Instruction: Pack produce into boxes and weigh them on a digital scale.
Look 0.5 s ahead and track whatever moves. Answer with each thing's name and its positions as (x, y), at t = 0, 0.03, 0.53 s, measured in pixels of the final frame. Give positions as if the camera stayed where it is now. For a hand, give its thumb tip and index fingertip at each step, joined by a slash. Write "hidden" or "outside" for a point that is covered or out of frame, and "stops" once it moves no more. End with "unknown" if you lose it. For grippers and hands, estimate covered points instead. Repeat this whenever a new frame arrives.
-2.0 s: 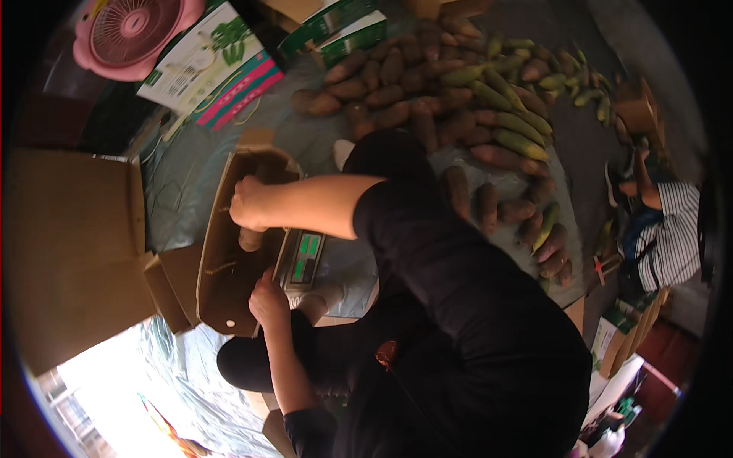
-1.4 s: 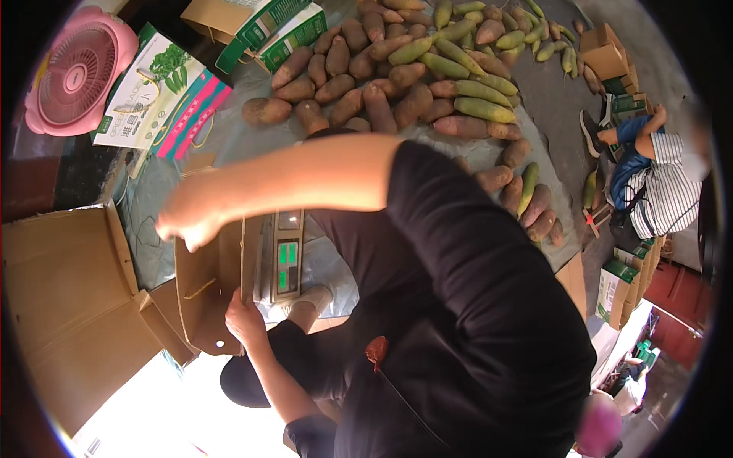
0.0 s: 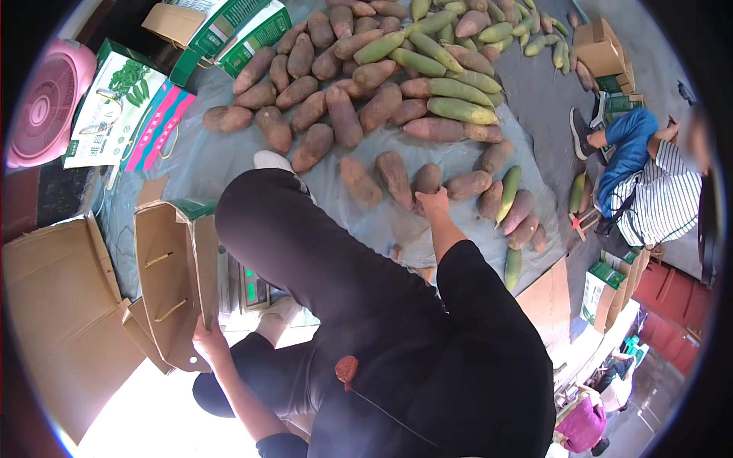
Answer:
reddish-brown radish: (427, 183) (425, 182) (403, 170)
right hand: (416, 194)/(438, 188) (416, 193)/(440, 189) (403, 188)/(416, 175)

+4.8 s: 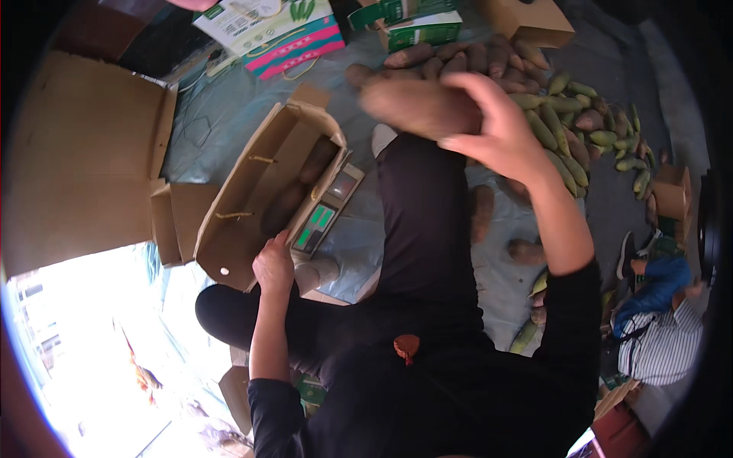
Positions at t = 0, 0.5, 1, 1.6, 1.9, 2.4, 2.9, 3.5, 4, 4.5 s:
open cardboard produce box: (269, 195) (263, 193) (258, 183) (257, 179) (251, 179) (251, 176) stops
reddish-brown radish: (419, 108) (268, 172) hidden hidden hidden hidden hidden hidden hidden hidden
left hand: (279, 247)/(284, 233) (283, 243)/(287, 233) (264, 234)/(264, 224) (263, 231)/(260, 223) (261, 234)/(259, 227) (258, 233)/(254, 221) (255, 228)/(250, 216) stops
right hand: (451, 138)/(446, 84) (276, 168)/(267, 156) (345, 83)/(341, 69) (411, 141)/(414, 134) (269, 60)/(266, 47) (404, 102)/(405, 95) (465, 236)/(467, 235) (454, 246)/(455, 241) (455, 244)/(454, 242) (452, 232)/(452, 229)

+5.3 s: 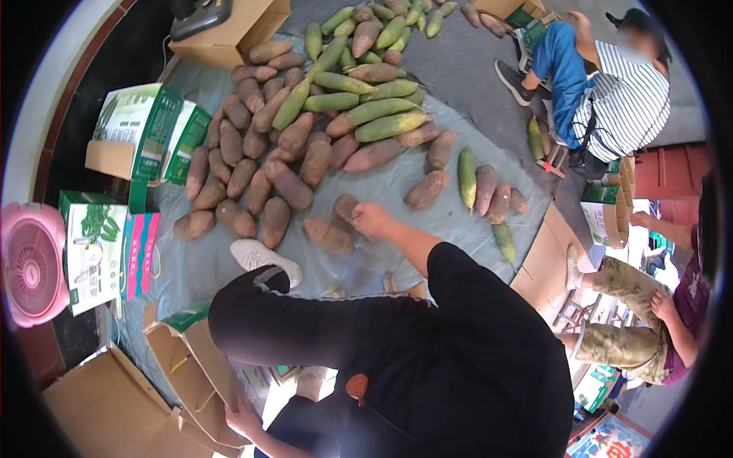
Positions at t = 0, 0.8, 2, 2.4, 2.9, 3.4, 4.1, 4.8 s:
right hand: (357, 221)/(355, 219) (343, 201)/(341, 197) (325, 219)/(324, 216) (333, 232)/(332, 229) (349, 250)/(347, 249) (354, 252)/(355, 251) (354, 143)/(352, 135) (364, 137)/(358, 133)

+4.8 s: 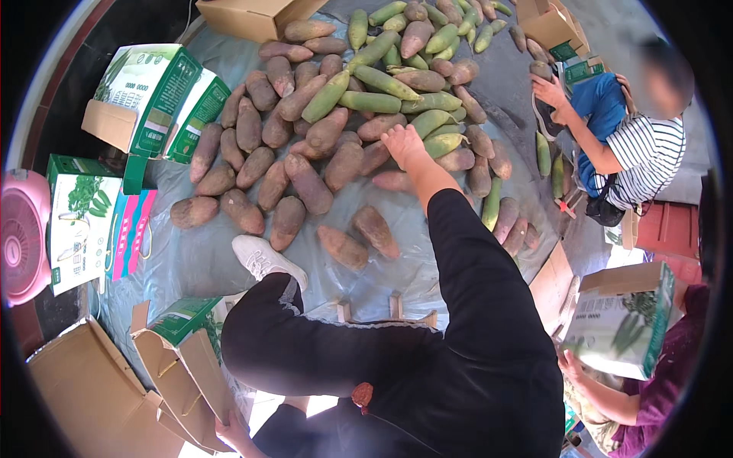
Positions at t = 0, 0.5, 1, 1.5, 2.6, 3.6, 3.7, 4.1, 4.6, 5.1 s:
open cardboard produce box: (183, 369) (194, 375) (205, 377) (213, 396) (207, 392) (195, 378) stops
long green radish: (428, 123) (422, 142) (271, 222) (171, 454) hidden hidden hidden hidden hidden hidden
thick yellow-green radish: (438, 148) (427, 169) stops
long pinkish-red radish: (397, 181) (404, 207) stops
left hand: (230, 411)/(220, 406) (230, 410)/(222, 405) (244, 403)/(239, 400) (245, 399)/(238, 395) (230, 423)/(221, 422) outside outside outside outside outside
right hand: (398, 146)/(391, 140) (383, 174)/(378, 168) (286, 223)/(272, 187) (187, 437)/(164, 430) (179, 415)/(166, 404) (314, 269)/(307, 259) (315, 268)/(309, 259) (317, 274)/(311, 265) (331, 274)/(327, 267) (336, 271)/(331, 267)

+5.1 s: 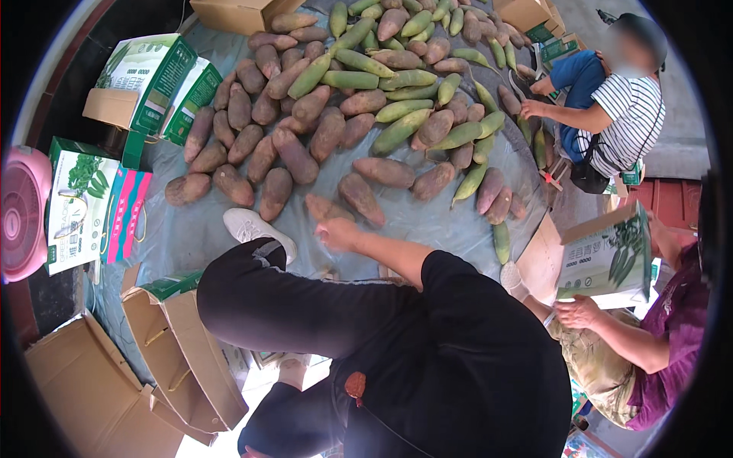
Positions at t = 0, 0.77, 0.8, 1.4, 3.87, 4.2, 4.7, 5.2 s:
green radish with thin root: (459, 135) (459, 135) (459, 135) (455, 135) (119, 295) outside hidden hidden
left hand: (241, 447)/(240, 453) (243, 444)/(243, 452) (242, 444)/(243, 452) (238, 446)/(247, 450) (248, 418)/(231, 418) (264, 399)/(233, 397) (251, 405)/(227, 403) (219, 403)/(212, 403)
right hand: (323, 239)/(319, 236) (363, 185)/(361, 181) (366, 182)/(365, 178) (425, 171)/(427, 165) (114, 281)/(107, 275) (157, 396)/(158, 394) (163, 395)/(153, 387) (255, 227)/(248, 222)

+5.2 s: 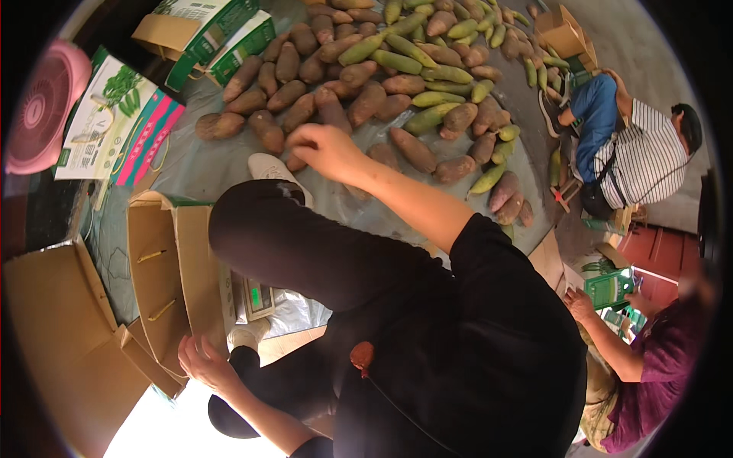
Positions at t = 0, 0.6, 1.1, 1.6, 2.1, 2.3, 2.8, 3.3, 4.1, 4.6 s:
pale green radish: (410, 50) (410, 50) (410, 50) (410, 50) (410, 50) (410, 50) (410, 50) (409, 50) (419, 56) (184, 107)
left hand: (201, 340)/(193, 339) (192, 333)/(187, 334) (190, 338)/(185, 338) (191, 335)/(187, 335) (187, 345)/(179, 340) (182, 354)/(174, 350) (184, 333)/(178, 330) (186, 328)/(179, 324) (215, 339)/(194, 328) (230, 335)/(205, 326)
right hand: (297, 150)/(290, 146) (375, 208)/(376, 206) (363, 210)/(363, 208) (375, 194)/(374, 193) (389, 109)/(388, 107) (411, 89)/(413, 87) (434, 76)/(443, 67) (431, 72)/(437, 74) (436, 34)/(440, 40) (179, 28)/(175, 47)

